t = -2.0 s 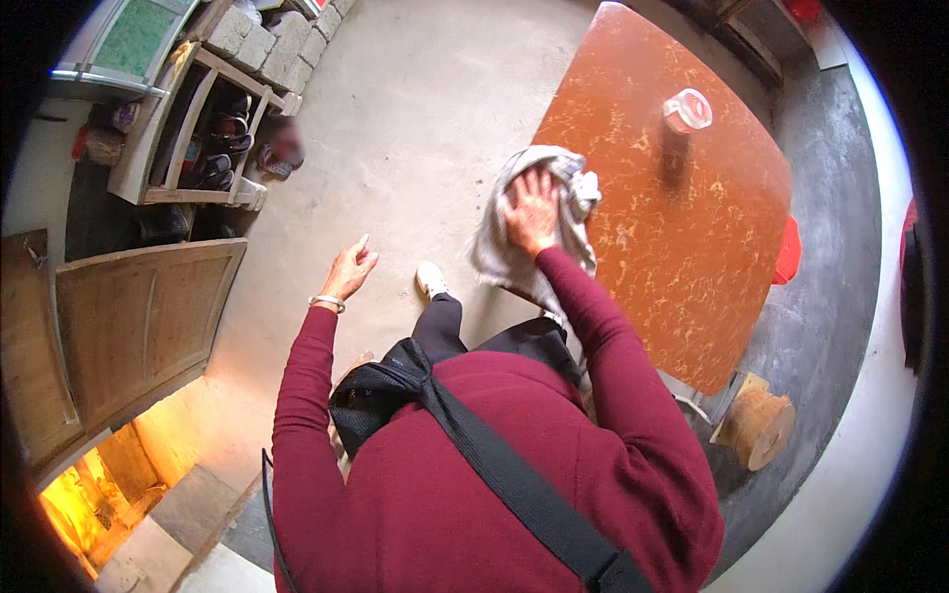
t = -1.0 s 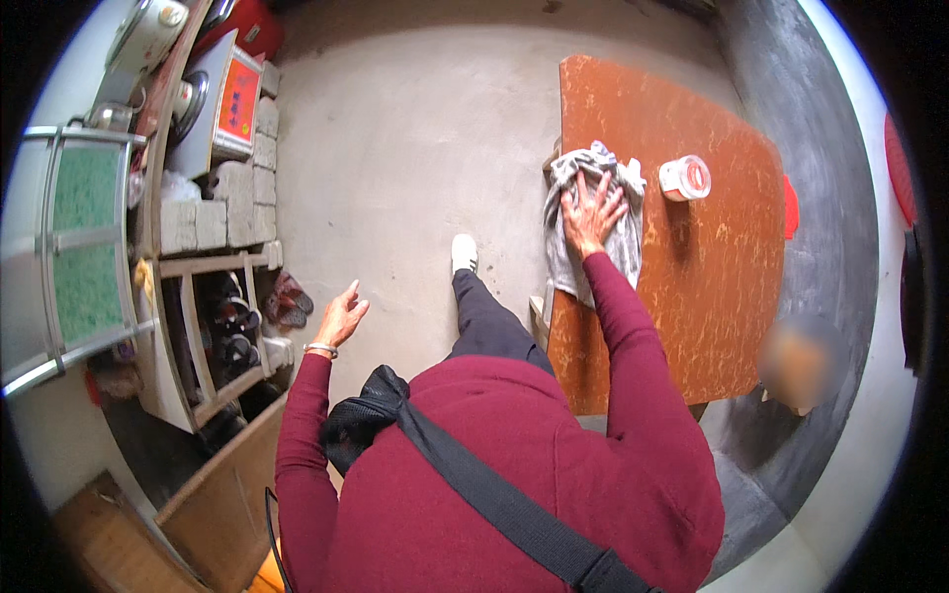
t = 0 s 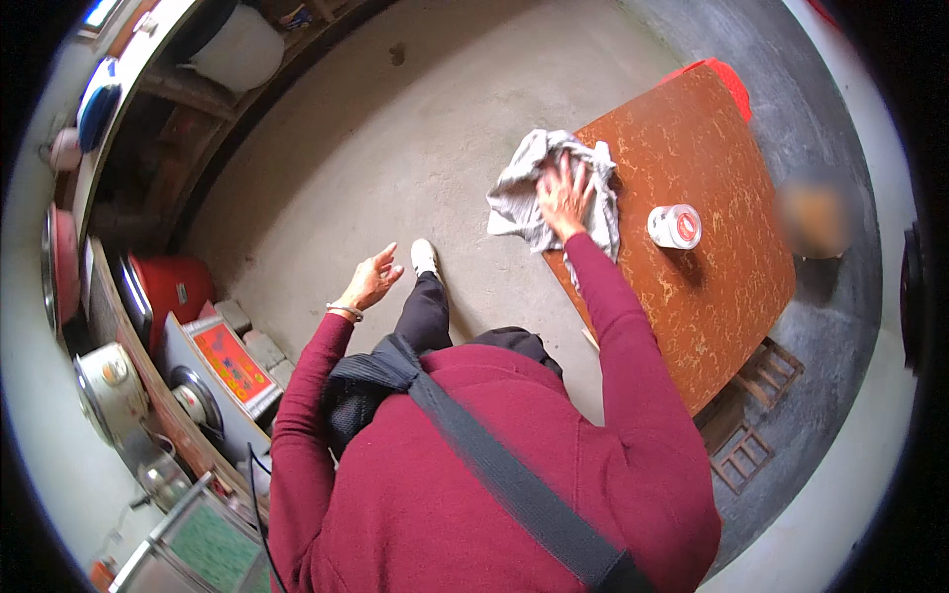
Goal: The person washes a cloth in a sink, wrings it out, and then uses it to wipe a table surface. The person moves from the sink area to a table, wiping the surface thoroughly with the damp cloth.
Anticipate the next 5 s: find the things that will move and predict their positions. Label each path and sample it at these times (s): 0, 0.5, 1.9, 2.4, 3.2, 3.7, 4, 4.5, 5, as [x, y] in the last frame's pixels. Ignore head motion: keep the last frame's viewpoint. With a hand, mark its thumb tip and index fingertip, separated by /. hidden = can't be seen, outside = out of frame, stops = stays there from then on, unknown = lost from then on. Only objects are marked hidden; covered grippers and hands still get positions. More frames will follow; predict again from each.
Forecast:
grey-white cloth: [552, 193] [568, 175] [625, 238] [599, 279] [701, 213] [709, 184] [734, 183] [681, 86] [696, 147]
left hand: [401, 270]/[393, 243] [388, 191]/[391, 169] [536, 23]/[552, 26] [596, 44]/[610, 53] [692, 77]/[714, 80] [694, 73]/[700, 88] [693, 61]/[697, 71] [713, 86]/[718, 97] [719, 98]/[724, 110]
right hand: [541, 182]/[549, 156] [540, 191]/[565, 170] [629, 221]/[652, 233] [616, 243]/[623, 282] [712, 182]/[718, 202] [725, 172]/[733, 199] [734, 152]/[747, 170] [674, 67]/[680, 71] [703, 169]/[697, 189]

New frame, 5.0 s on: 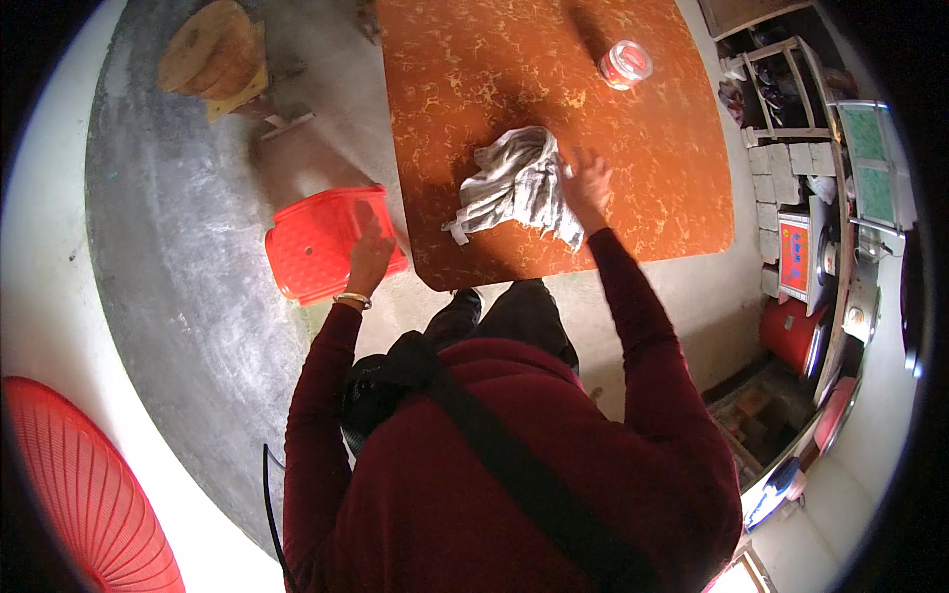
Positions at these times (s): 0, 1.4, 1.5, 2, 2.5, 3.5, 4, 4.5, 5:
grey-white cloth: [519, 185] [455, 248] [466, 260] [580, 226] [572, 240] [686, 190] [665, 235] [694, 170] [695, 191]
left hand: [387, 241]/[377, 222] [384, 269]/[369, 248] [389, 254]/[375, 233] [423, 223]/[406, 190] [501, 212]/[471, 178] [551, 240]/[506, 180] [550, 242]/[507, 183] [532, 233]/[509, 178] [654, 221]/[617, 169]
right hand: [546, 158]/[566, 142] [448, 279]/[430, 266] [473, 290]/[454, 278] [557, 235]/[565, 212] [569, 254]/[570, 232] [698, 187]/[706, 172] [646, 249]/[649, 224] [693, 162]/[693, 143] [691, 199]/[688, 177]

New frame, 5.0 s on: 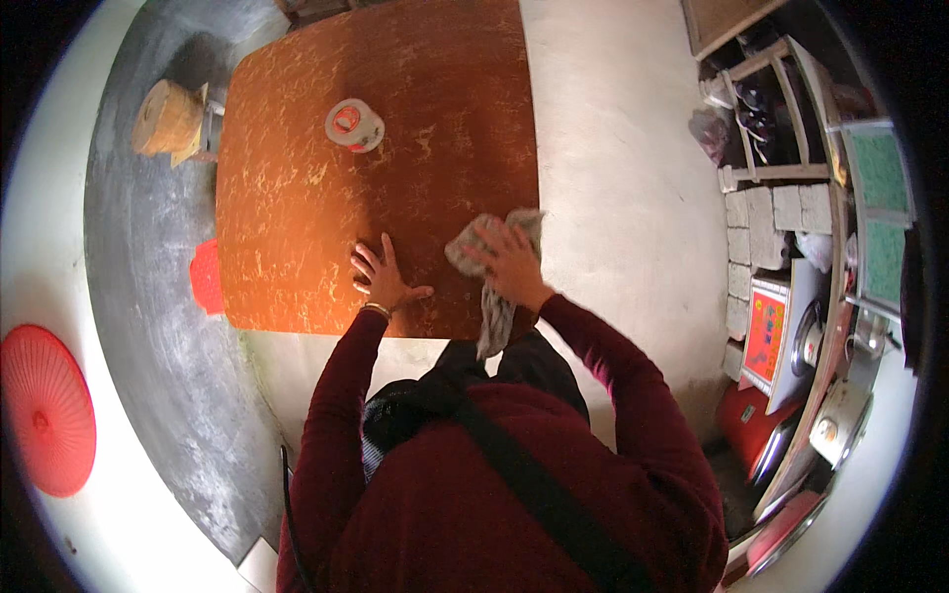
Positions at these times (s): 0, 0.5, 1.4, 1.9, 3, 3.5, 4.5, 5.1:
grey-white cloth: [495, 259] [489, 237] [448, 232] [469, 125] [481, 74] [471, 132] [423, 51] [463, 56]
left hand: [434, 292]/[382, 236] [440, 291]/[388, 236] [461, 311]/[406, 316] [466, 300]/[405, 309] [485, 240]/[416, 248] [487, 237]/[414, 247] [492, 236]/[418, 247] [456, 220]/[405, 239]
right hand: [484, 270]/[467, 243] [470, 257]/[453, 233] [457, 251]/[429, 254] [452, 142]/[434, 124] [490, 79]/[467, 74] [489, 135]/[465, 141] [429, 51]/[408, 55] [479, 55]/[457, 63]

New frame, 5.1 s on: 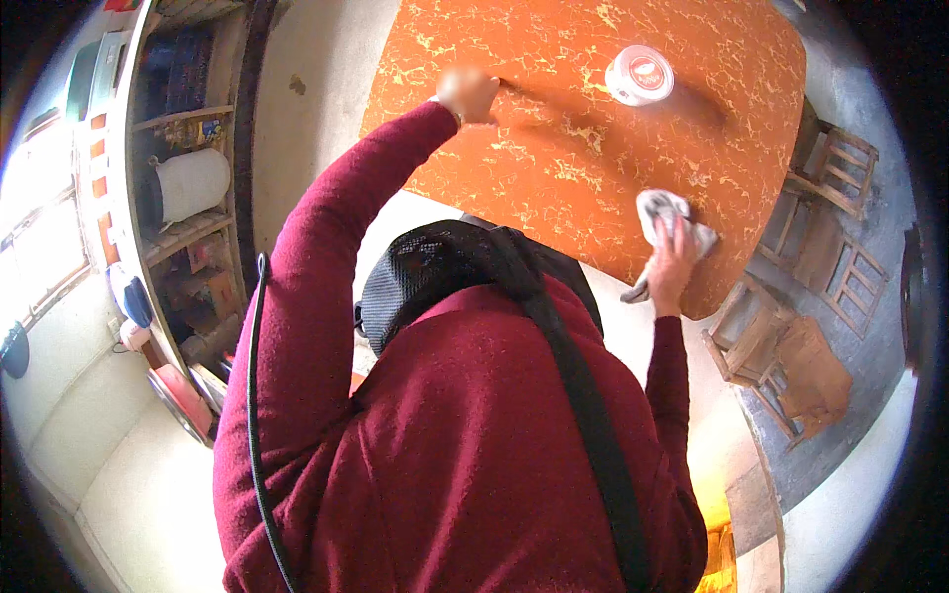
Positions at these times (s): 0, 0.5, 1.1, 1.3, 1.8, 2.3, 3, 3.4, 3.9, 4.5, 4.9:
grey-white cloth: [670, 230] [649, 209] [712, 164] [720, 138] [508, 115] [488, 121] [430, 154] [511, 167] [570, 229] [667, 276] [717, 261]
small white and red plastic tub: [639, 76] [640, 78] [622, 173] stops
left hand: [499, 129]/[501, 73] [623, 112]/[633, 35] [604, 200]/[637, 148] [566, 194]/[611, 121] [420, 147]/[374, 105] [430, 156]/[388, 108] [390, 164]/[393, 152] [401, 191]/[402, 177] [433, 217]/[431, 198] [493, 286]/[489, 264] [473, 316]/[467, 296]
right hand: [663, 245]/[666, 219] [645, 230]/[646, 205] [699, 163]/[714, 144] [697, 105]/[733, 106] [501, 131]/[492, 103] [488, 142]/[477, 120] [425, 175]/[414, 161] [496, 183]/[495, 161] [563, 248]/[563, 223] [657, 287]/[656, 272] [702, 273]/[708, 255]

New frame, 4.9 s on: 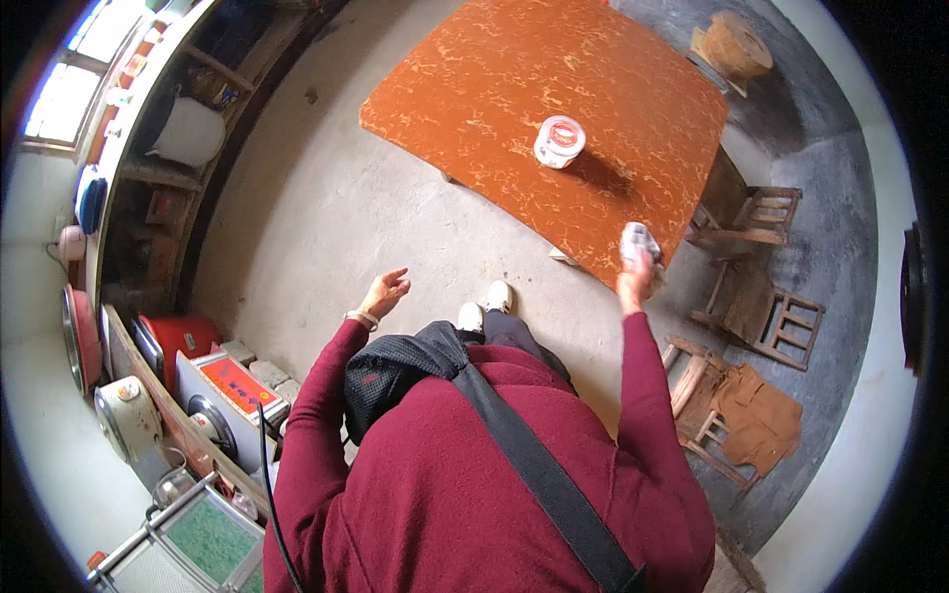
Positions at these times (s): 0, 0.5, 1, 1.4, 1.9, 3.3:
grey-white cloth: [641, 249] [635, 242] [626, 222] [636, 198] [652, 177] [678, 96]
left hand: [405, 285]/[402, 272] [423, 267]/[419, 254] [530, 243]/[523, 202] [529, 244]/[523, 204] [524, 251]/[517, 205] [590, 264]/[548, 222]
right hand: [628, 263]/[631, 244] [637, 247]/[629, 229] [629, 227]/[620, 214] [631, 211]/[629, 201] [648, 196]/[644, 182] [674, 94]/[671, 82]

